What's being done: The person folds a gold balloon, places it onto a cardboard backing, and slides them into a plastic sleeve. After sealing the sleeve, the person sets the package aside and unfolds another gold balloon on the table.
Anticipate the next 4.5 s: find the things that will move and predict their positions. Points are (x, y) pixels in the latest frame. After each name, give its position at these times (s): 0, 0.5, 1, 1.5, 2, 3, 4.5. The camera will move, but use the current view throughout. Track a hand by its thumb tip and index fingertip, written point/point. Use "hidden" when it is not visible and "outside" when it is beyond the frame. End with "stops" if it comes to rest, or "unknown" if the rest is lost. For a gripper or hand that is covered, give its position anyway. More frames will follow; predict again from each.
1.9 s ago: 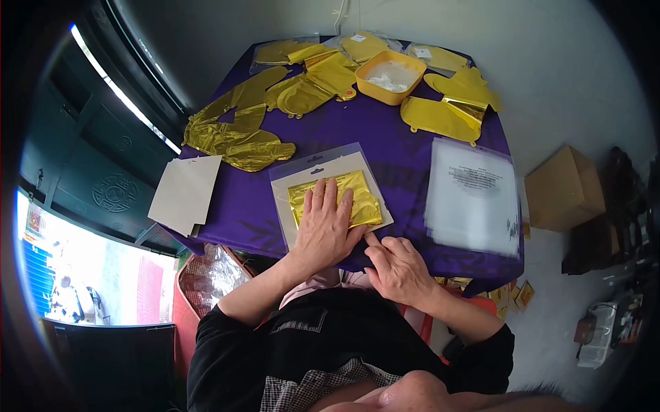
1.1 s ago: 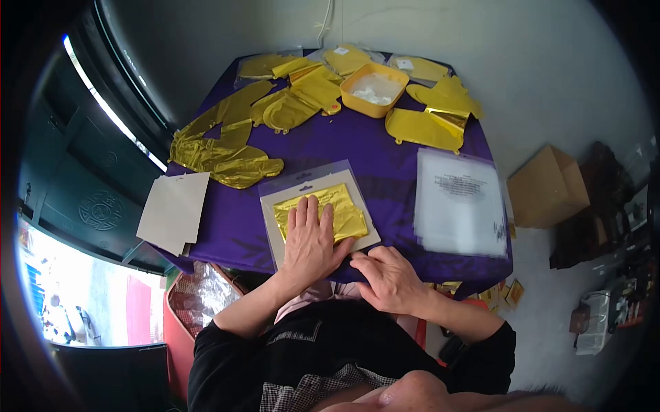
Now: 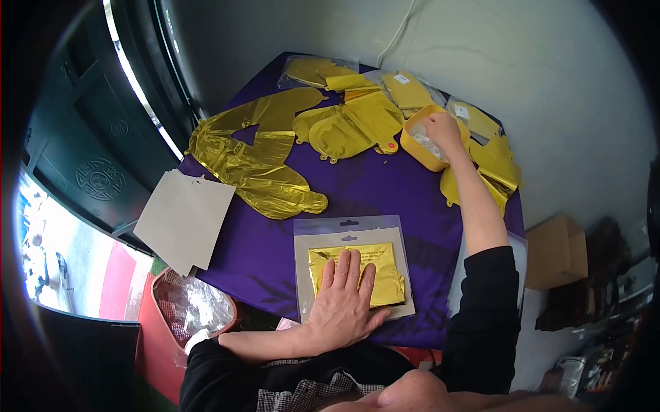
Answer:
thin translucent plastic straw: hidden hidden hidden (437, 310) (419, 316) (414, 311) (412, 305)
left hand: (388, 310)/(369, 265) (385, 312)/(369, 265) (385, 313)/(370, 267) (385, 310)/(369, 265) (384, 298)/(379, 251) (381, 301)/(386, 255) (383, 305)/(393, 273)
right hand: (424, 121)/(426, 125) (419, 129)/(424, 130) (447, 129)/(448, 134) (448, 319)/(451, 317) (426, 326)/(431, 324) (418, 319)/(423, 321) (419, 312)/(418, 309)

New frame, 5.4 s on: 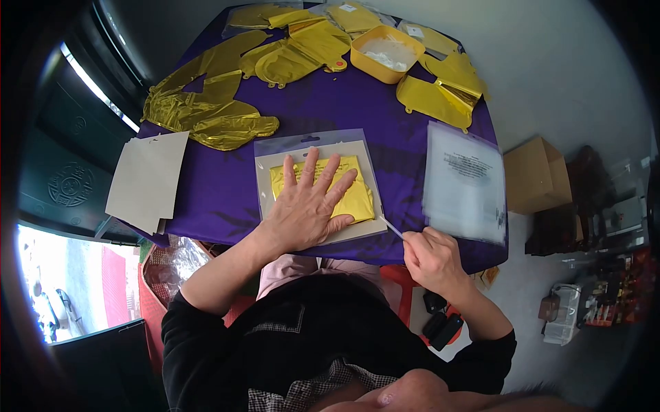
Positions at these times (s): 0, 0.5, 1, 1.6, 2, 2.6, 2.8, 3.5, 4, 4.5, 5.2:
thin translucent plastic straw: (395, 230) (387, 218) (383, 213) (385, 217) (384, 216) (385, 218) (385, 217) (384, 216) (384, 216) (385, 218) (396, 175)
right hand: (410, 242)/(411, 240) (394, 232)/(393, 219) (392, 230)/(392, 230) (396, 232)/(399, 240) (389, 234)/(395, 238) (393, 237)/(396, 238) (396, 232)/(398, 231) (395, 226)/(395, 227) (394, 218)/(395, 219) (406, 221)/(398, 219) (410, 186)/(409, 177)

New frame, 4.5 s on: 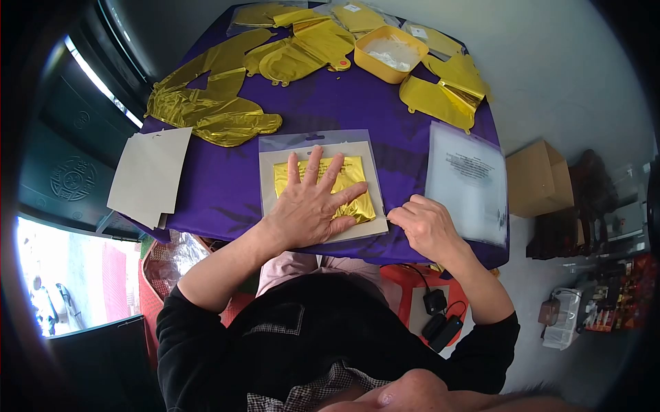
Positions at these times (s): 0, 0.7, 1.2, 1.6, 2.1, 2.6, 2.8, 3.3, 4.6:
thin translucent plastic straw: (386, 216) (397, 173) (391, 178) (393, 186) (395, 219) (390, 216) stops
right hand: (407, 221)/(399, 218) (412, 185)/(411, 176) (406, 187)/(406, 177) (409, 193)/(412, 190) (413, 223)/(410, 217) (406, 216)/(402, 211) (401, 209)/(398, 205) (400, 208)/(395, 204) (398, 213)/(395, 207)

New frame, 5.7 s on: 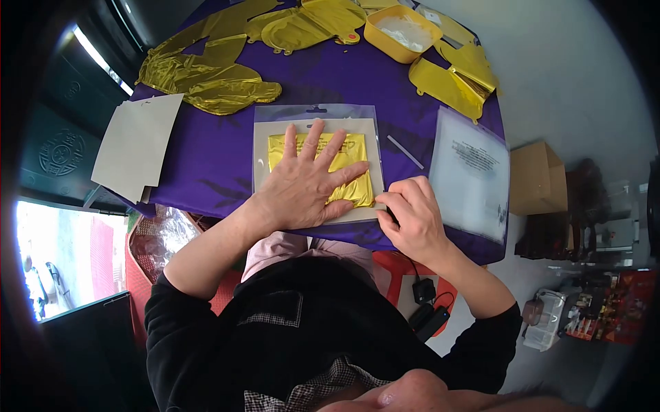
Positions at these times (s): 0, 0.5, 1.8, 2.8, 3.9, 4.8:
clear plastic sleeve with cardboard and folded gold balloon: (318, 165) (316, 165) (327, 212) (331, 234) (324, 202) (304, 160)
left hand: (354, 202)/(367, 163) (352, 203)/(366, 163) (361, 257)/(377, 217) (375, 276)/(376, 229) (378, 273)/(377, 188) (348, 213)/(350, 156)
right hand: (386, 210)/(384, 200) (378, 211)/(377, 205) (377, 273)/(342, 262) (379, 256)/(359, 255) (378, 217)/(360, 190) (404, 195)/(403, 199)

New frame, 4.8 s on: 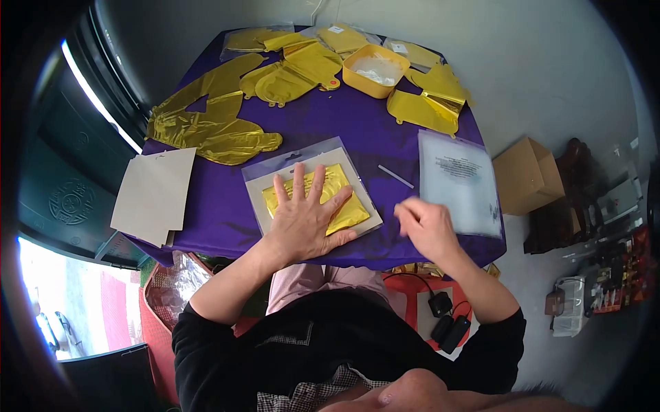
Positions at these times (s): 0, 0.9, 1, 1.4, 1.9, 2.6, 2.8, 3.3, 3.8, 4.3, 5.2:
clear plastic sleeve with cardboard and folded gold balloon: (310, 196) (311, 193) (310, 193) (310, 194) (311, 193) (311, 193) (312, 193) (308, 191) (318, 209) (336, 258) (348, 294)
thin translucent plastic straw: (396, 176) (386, 229) (384, 225) (371, 208) (366, 203) (363, 198) (361, 192) (357, 187) hidden hidden hidden
right hand: (400, 210)/(400, 214) (402, 242)/(405, 240) (401, 240)/(404, 238) (378, 229)/(380, 207) (383, 226)/(381, 210) (382, 216)/(384, 211) (372, 233)/(366, 204) (356, 269)/(365, 212) (375, 283)/(366, 298) (358, 281)/(350, 290) (383, 294)/(376, 299)

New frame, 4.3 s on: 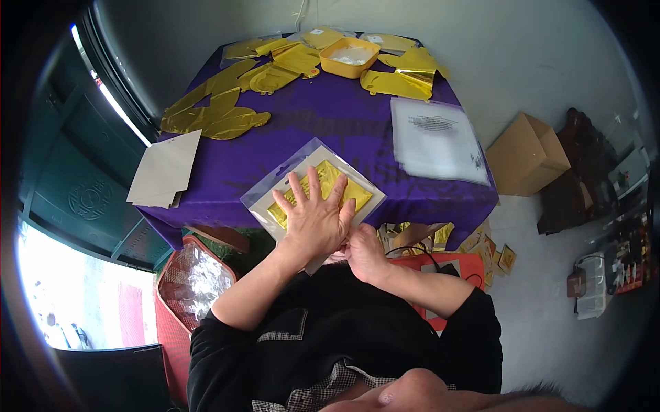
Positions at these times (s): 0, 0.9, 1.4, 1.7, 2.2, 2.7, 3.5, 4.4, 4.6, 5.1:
clear plastic sleeve with cardboard and folded gold balloon: (315, 200) (318, 219) (303, 201) (318, 174) stops
left hand: (352, 204)/(340, 176) (336, 186)/(331, 176) (331, 179)/(327, 171) (345, 187)/(352, 174) (326, 215)/(326, 193) (328, 220)/(327, 192) (326, 216)/(329, 193) (324, 215)/(329, 190) (325, 213)/(329, 188) (324, 205)/(328, 187)
right hand: (338, 224)/(331, 234) (352, 218)/(348, 227) (340, 212)/(332, 224) (337, 207)/(325, 218) (340, 203)/(324, 212) (356, 211)/(338, 213) (351, 215)/(336, 216) (343, 213)/(329, 221) stops

